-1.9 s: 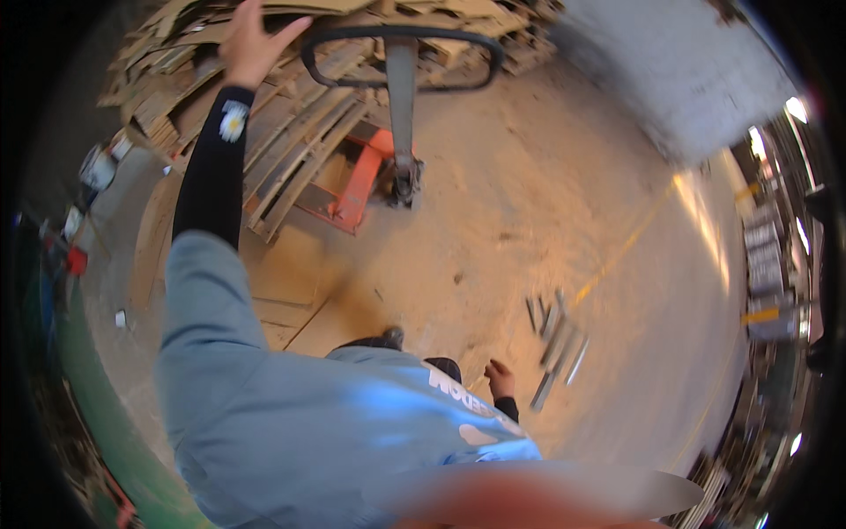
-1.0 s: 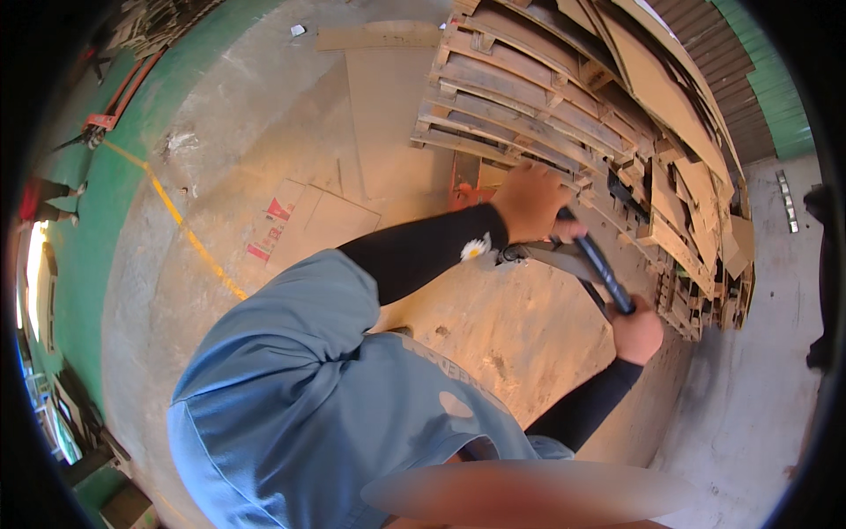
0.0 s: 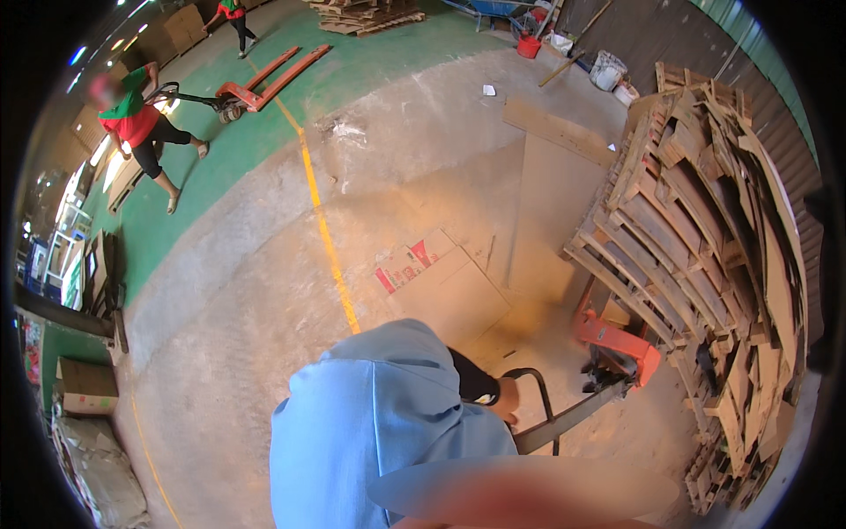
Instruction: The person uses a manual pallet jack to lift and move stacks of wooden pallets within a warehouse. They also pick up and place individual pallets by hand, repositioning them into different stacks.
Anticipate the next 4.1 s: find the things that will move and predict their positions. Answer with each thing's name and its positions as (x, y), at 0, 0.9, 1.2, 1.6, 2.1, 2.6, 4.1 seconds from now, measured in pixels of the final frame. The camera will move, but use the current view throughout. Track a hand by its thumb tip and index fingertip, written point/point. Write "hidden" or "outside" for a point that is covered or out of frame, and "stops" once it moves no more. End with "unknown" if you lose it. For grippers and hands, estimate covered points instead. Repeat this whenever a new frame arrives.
orange manual pallet jack: (615, 349) (633, 340) (640, 344) (640, 344) (645, 345) (645, 333) (611, 268)
stack of wooden pallets topped with cardboard: (687, 225) (717, 229) (724, 243) (715, 242) (717, 252) (710, 224) (633, 94)
left hand: (536, 420)/(527, 405) (581, 392)/(562, 379) (542, 384)/(526, 373) (529, 382)/(516, 372) (557, 383)/(542, 370) (623, 379)/(607, 372) (536, 214)/(529, 210)
right hand: (514, 482)/(520, 482) (566, 471)/(570, 471) (528, 460)/(530, 462) (516, 454)/(518, 457) (544, 459)/(548, 461) (605, 464)/(612, 462) (497, 261)/(502, 273)

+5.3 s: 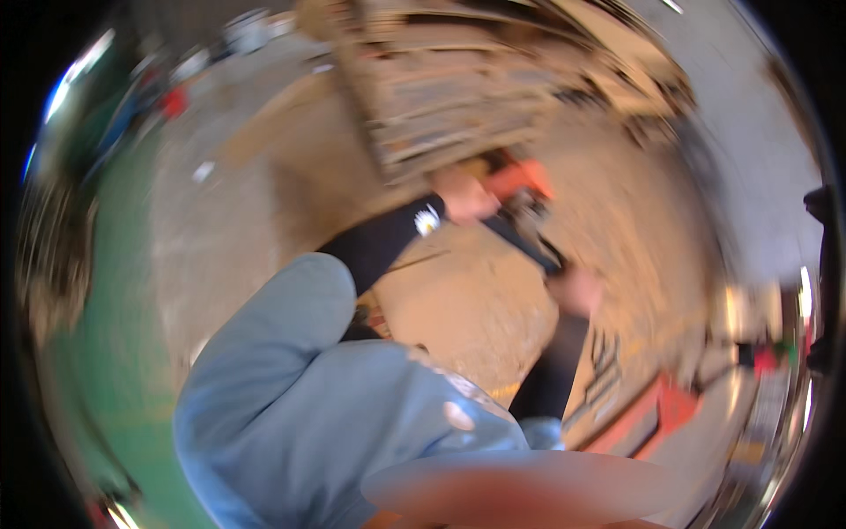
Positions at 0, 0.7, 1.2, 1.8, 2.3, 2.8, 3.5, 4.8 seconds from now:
orange manual pallet jack: (513, 185) (498, 209) (489, 221) (486, 222) (484, 220) (488, 222) (492, 241) (518, 261)
stack of wooden pallets topped with cardboard: (456, 73) (450, 42) (467, 74) (417, 69) (389, 65) (394, 87) (487, 247) (642, 205)
left hand: (491, 208)/(471, 210) (457, 181)/(434, 188) (375, 303)/(359, 300) (367, 320)/(351, 314) (368, 298)/(355, 297) (385, 296)/(369, 300) (476, 411)/(455, 403) (580, 471)/(567, 480)
right hand: (545, 270)/(555, 268) (509, 274)/(525, 273) (425, 379)/(429, 374) (409, 389)/(415, 383) (409, 369)/(416, 367) (440, 366)/(445, 363) (541, 438)/(542, 429) (615, 454)/(614, 448)

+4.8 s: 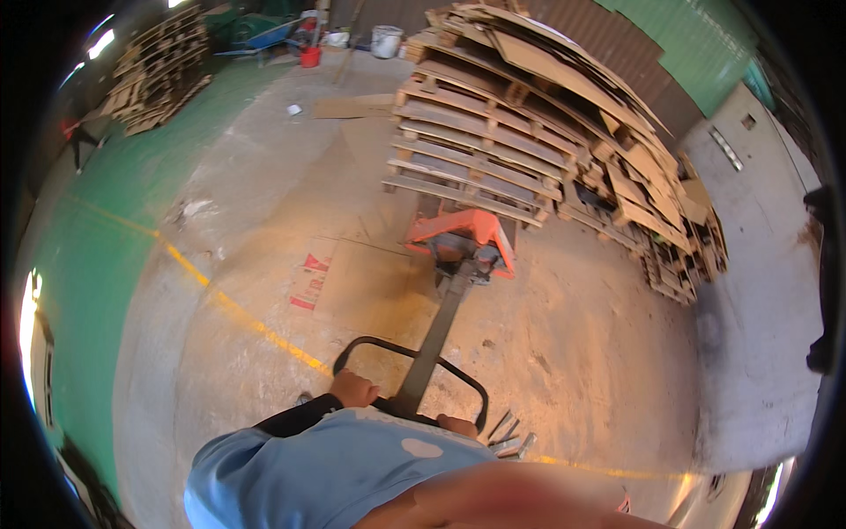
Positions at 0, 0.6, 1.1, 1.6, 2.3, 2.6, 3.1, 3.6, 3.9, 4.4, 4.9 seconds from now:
stack of wooden pallets topped with cardboard: (496, 119) (481, 140) (475, 172) (456, 88) (487, 121) stops
solid-deck wooden pallet: hidden hidden hidden hidden hidden hidden (449, 43) (449, 43) (449, 43) (466, 41) (473, 48)
left hand: (380, 391)/(364, 396) (435, 318)/(427, 319) (403, 390)/(391, 385) (421, 257)/(420, 245) (261, 184)/(260, 190) (217, 223)/(217, 228) (261, 138)/(259, 142) (349, 58)/(347, 61) (386, 56)/(385, 58) (434, 39)/(436, 38) (456, 33)/(459, 37)
right hand: (439, 430)/(443, 427) (495, 365)/(506, 361) (465, 428)/(467, 417) (546, 312)/(552, 299) (387, 250)/(392, 253) (383, 141)/(386, 143) (347, 117)/(352, 121) (386, 111)/(386, 115) (412, 60)/(416, 61) (464, 25)/(470, 24) (477, 22)/(478, 25)

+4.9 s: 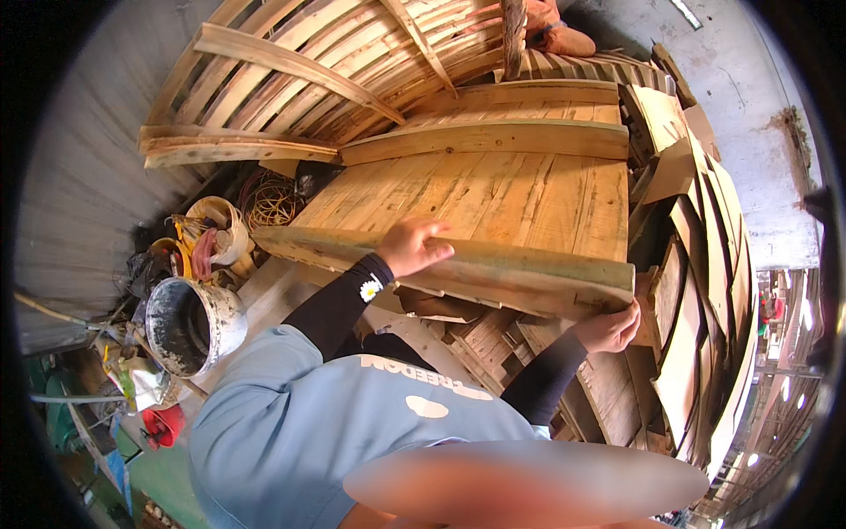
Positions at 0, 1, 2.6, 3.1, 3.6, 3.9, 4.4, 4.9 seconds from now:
solid-deck wooden pallet: (476, 192) (484, 165) hidden (376, 58) (442, 69) (425, 65) (435, 93) (459, 155)
white-stained bucket with black interior: (194, 325) (194, 325) (174, 321) (162, 281) stops
left hand: (452, 253)/(445, 231) (444, 268)/(438, 230) (210, 288)/(201, 290) (219, 140)/(207, 138) (291, 133)/(283, 137) (279, 180)/(266, 177) (291, 192)/(266, 163) (323, 239)/(310, 203)

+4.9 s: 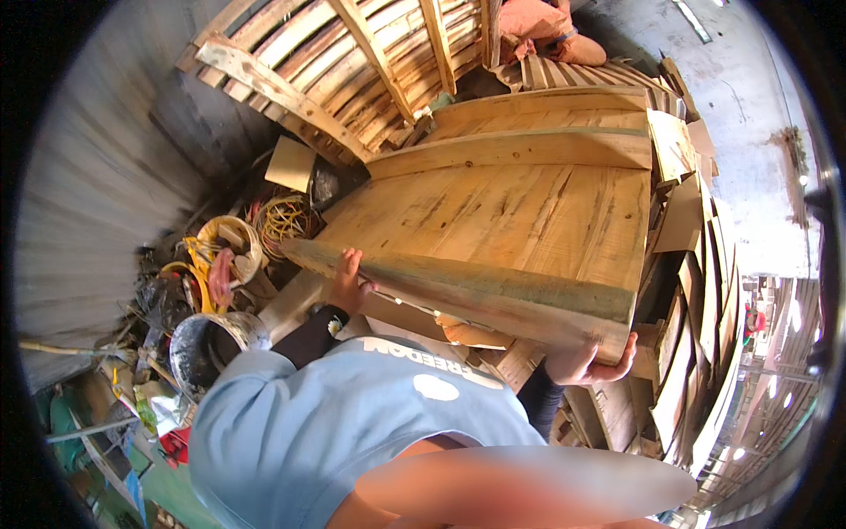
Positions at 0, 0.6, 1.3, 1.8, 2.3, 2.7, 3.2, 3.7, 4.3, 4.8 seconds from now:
solid-deck wooden pallet: (502, 212) (488, 223) (542, 257) (488, 256) (483, 215) (498, 193) (504, 143) (321, 111) (338, 57) (424, 45)
left hand: (372, 285)/(360, 251) (369, 291)/(360, 258) (349, 289)/(338, 250) (357, 247)/(356, 259) (364, 234)/(361, 248) (362, 217)/(363, 232) (321, 199)/(335, 207) (226, 56)/(234, 48) (264, 72)/(205, 56) (240, 48)/(189, 51)
right hand: (596, 341)/(634, 347) (603, 368)/(623, 366) (577, 375)/(601, 371) (610, 381)/(604, 383) (664, 354)/(648, 365) (697, 285)/(677, 306) (608, 147)/(620, 160) outside (348, 139)/(347, 103) (452, 354)/(462, 346)

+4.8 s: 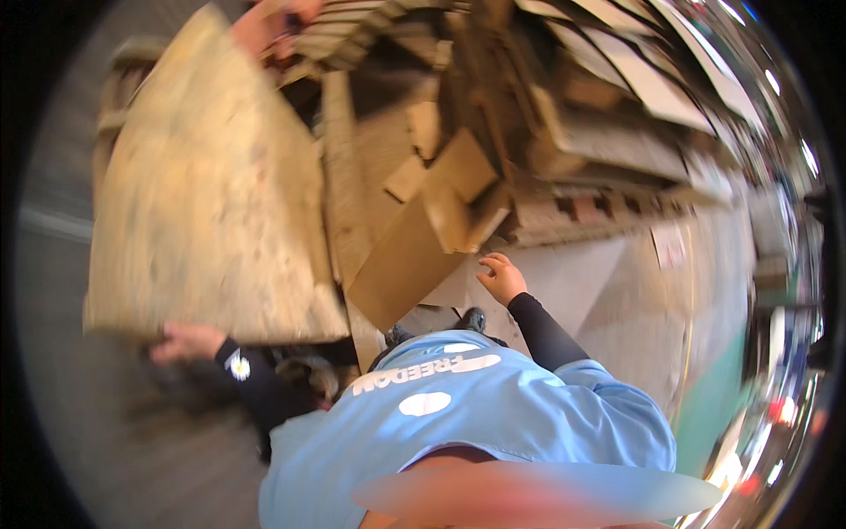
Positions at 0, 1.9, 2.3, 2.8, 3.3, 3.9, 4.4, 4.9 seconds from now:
orange manual pallet jack: hidden (645, 148) (645, 148) (645, 148) (726, 164) (746, 157) (736, 156) (728, 147)
stack of wooden pallets topped with cardboard: (595, 119) (595, 119) (595, 119) (595, 119) (595, 119) (762, 154) (751, 149) (742, 136)
solid-deck wooden pallet: (211, 205) hidden (777, 221) hidden hidden hidden hidden hidden
left hand: (165, 318)/(149, 350) (715, 296)/(712, 292) (719, 226)/(713, 218) (752, 134)/(744, 126) (738, 116)/(735, 114) (742, 162)/(742, 162) (734, 158)/(732, 159) (728, 160)/(727, 161)
right hand: (482, 277)/(482, 264) (658, 378)/(654, 380) (729, 325)/(727, 326) (727, 268)/(725, 270) (736, 269)/(735, 270) (740, 181)/(738, 179) (730, 140)/(725, 135) (722, 144)/(718, 140)

